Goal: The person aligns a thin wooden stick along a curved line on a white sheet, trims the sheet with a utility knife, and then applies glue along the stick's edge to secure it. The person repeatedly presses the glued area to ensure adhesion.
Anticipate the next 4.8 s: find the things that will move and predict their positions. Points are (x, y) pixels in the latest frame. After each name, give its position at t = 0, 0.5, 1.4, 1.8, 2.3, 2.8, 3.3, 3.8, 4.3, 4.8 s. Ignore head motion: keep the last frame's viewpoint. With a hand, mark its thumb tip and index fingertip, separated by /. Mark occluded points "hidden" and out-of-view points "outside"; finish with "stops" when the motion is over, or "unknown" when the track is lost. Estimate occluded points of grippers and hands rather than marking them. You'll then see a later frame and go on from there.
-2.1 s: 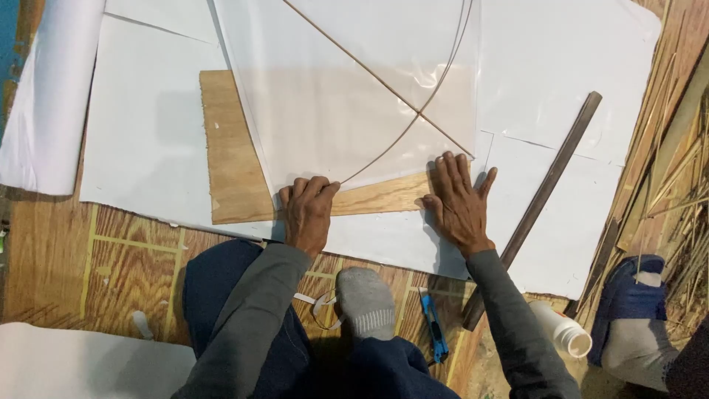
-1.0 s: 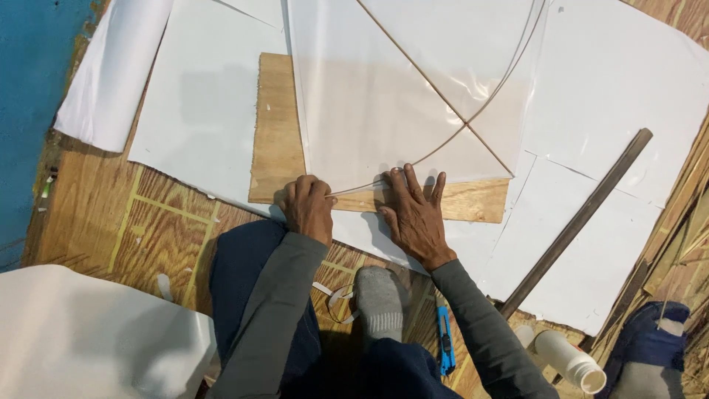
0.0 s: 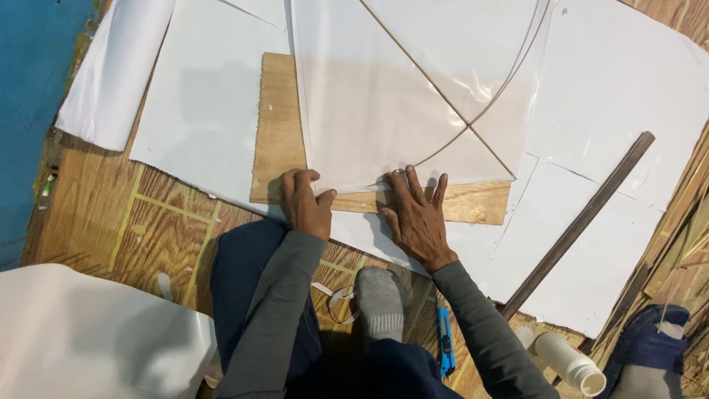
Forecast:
left hand: (329, 190)/(316, 180) (324, 190)/(304, 167) (312, 190)/(300, 169) (251, 194)/(231, 163) (329, 184)/(289, 153) (350, 180)/(290, 146) (349, 183)/(294, 149) (350, 183)/(291, 150) (326, 182)/(282, 153) (285, 175)/(251, 138)
right hand: (382, 209)/(390, 174) (339, 166)/(350, 131) (323, 138)/(337, 102) (274, 155)/(285, 116) (352, 149)/(383, 112) (371, 185)/(426, 153) (457, 177)/(534, 160) (478, 160)/(518, 142) (313, 153)/(323, 111) (305, 157)/(318, 113)

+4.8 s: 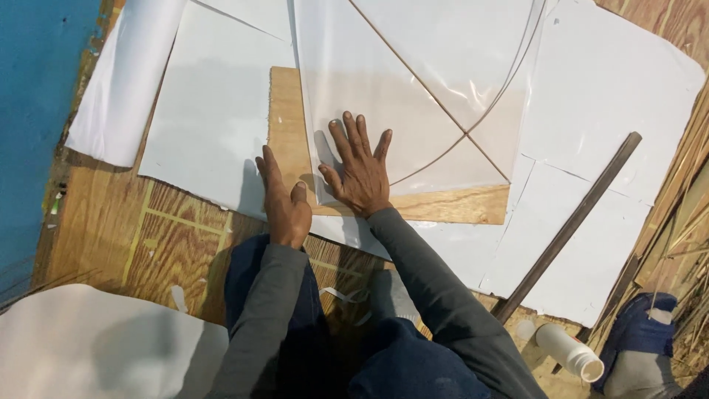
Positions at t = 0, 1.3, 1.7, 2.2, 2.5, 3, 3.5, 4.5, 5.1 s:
translucent white kite with bamboo frame: (413, 75) (413, 75) (413, 75) (413, 75) (413, 75) (413, 75) (395, 75) stops
left hand: (297, 184)/(264, 150) (246, 184)/(224, 159) (245, 182)/(225, 156) (337, 197)/(284, 143) (333, 199)/(293, 143) (338, 202)/(296, 146) (346, 190)/(336, 156) (460, 227)/(454, 186) (377, 210)/(336, 181)
right hand: (318, 166)/(329, 123) (264, 177)/(269, 134) (271, 169)/(280, 128) (358, 146)/(357, 112) (333, 173)/(336, 134) (480, 143)/(497, 106) (502, 194)/(551, 183) (472, 189)/(533, 174) (474, 189)/(534, 174)

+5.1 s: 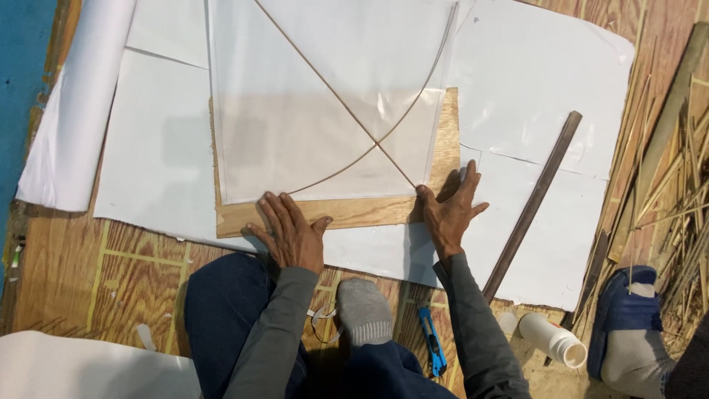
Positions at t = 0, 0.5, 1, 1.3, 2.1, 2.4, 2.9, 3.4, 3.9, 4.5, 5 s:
translucent white kite with bamboo frame: (326, 84) (326, 85) (333, 90) (323, 86) (308, 85) (308, 85) (308, 85) (310, 92) (304, 85) (306, 80) (308, 85)
blue utility knife: (432, 339) (432, 339) (432, 339) (432, 339) (432, 339) (432, 339) (432, 339) (432, 339) (430, 331) (429, 331) (453, 306)
left hand: (329, 219)/(284, 195) (354, 175)/(356, 165) (319, 187)/(330, 175) (279, 181)/(291, 168) (223, 166)/(182, 161) (193, 167)/(155, 168) (226, 173)/(209, 165) (325, 191)/(331, 177) (301, 174)/(323, 169) (297, 170)/(315, 168) (395, 175)/(395, 175)
right hand: (418, 185)/(472, 162) (425, 195)/(463, 173) (439, 230)/(469, 212) (438, 229)/(466, 209) (451, 185)/(478, 163) (451, 176)/(476, 152) (451, 181)/(476, 159) (464, 174)/(491, 151) (433, 348)/(457, 317) (429, 350)/(439, 327) (441, 320)/(460, 300)

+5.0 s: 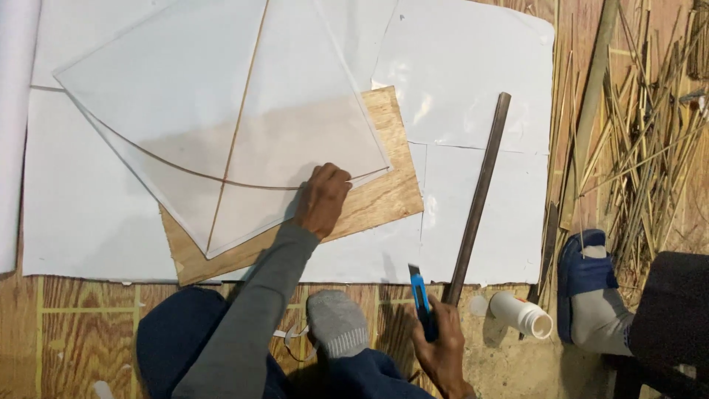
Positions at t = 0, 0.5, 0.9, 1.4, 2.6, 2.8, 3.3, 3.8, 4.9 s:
blue utility knife: (422, 304) (404, 197) (394, 195) (390, 195) (388, 219) (413, 246) (389, 219) (388, 210) (410, 279)
left hand: (347, 183)/(347, 183) (384, 166)/(379, 168) (383, 168)/(378, 166) (383, 169)/(378, 164) (384, 169)/(380, 165) (373, 174)/(376, 165) (365, 187)/(366, 179) (364, 188)/(365, 178) (346, 197)/(356, 203)
right hand: (413, 319)/(428, 295) (396, 220)/(408, 200) (386, 223)/(399, 199) (380, 223)/(395, 200) (382, 250)/(395, 225) (405, 269)/(421, 245) (393, 243)/(404, 218) (391, 230)/(402, 211) (411, 263)/(424, 245)

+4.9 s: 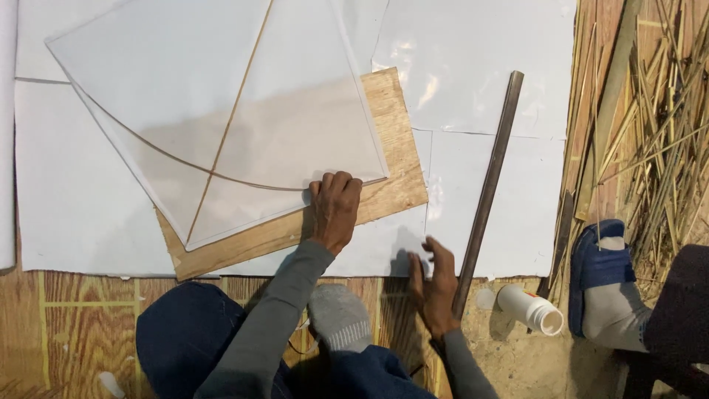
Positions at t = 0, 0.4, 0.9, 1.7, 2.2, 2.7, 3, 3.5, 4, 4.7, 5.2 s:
blue utility knife: (399, 263) (402, 289) stops
left hand: (346, 188)/(356, 194) (359, 187)/(359, 187) (357, 186)/(359, 183) (379, 209)/(371, 175) (374, 203)/(370, 174) (332, 195)/(323, 204) (328, 192)/(317, 201) (324, 187)/(318, 193) (323, 188)/(317, 193) (361, 222)/(343, 184) (328, 195)/(314, 171)
right hand: (414, 257)/(428, 239) (384, 184)/(404, 152) (383, 173)/(404, 151) (391, 165)/(412, 142) (378, 172)/(417, 137) (376, 171)/(418, 137) (377, 171)/(417, 137) (336, 190)/(377, 144) (366, 174)/(413, 133) stops

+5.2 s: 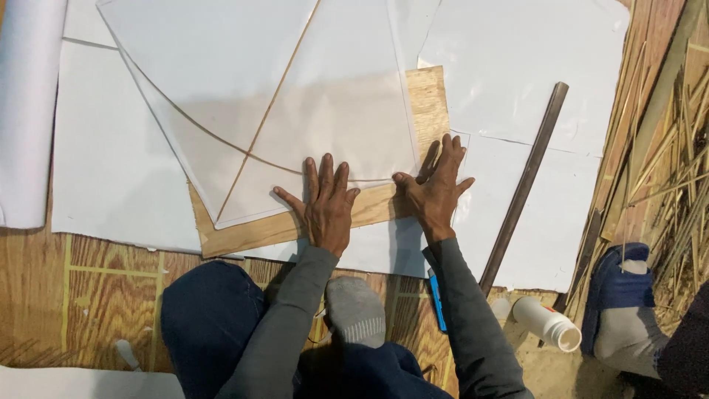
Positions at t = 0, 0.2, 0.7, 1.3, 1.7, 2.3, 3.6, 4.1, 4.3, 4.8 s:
left hand: (355, 189)/(344, 164) (350, 187)/(345, 168) (351, 188)/(349, 172) (351, 189)/(350, 172) (331, 199)/(322, 185) (312, 203)/(296, 200) (336, 193)/(331, 197) (339, 194)/(330, 193) (341, 197)/(339, 190) (340, 190)/(334, 196)
right hand: (396, 172)/(447, 135) (394, 172)/(448, 136) (371, 183)/(415, 153) (364, 186)/(409, 150) (362, 184)/(412, 147) (362, 185)/(411, 150) (360, 216)/(360, 187) (357, 214)/(355, 186) stops

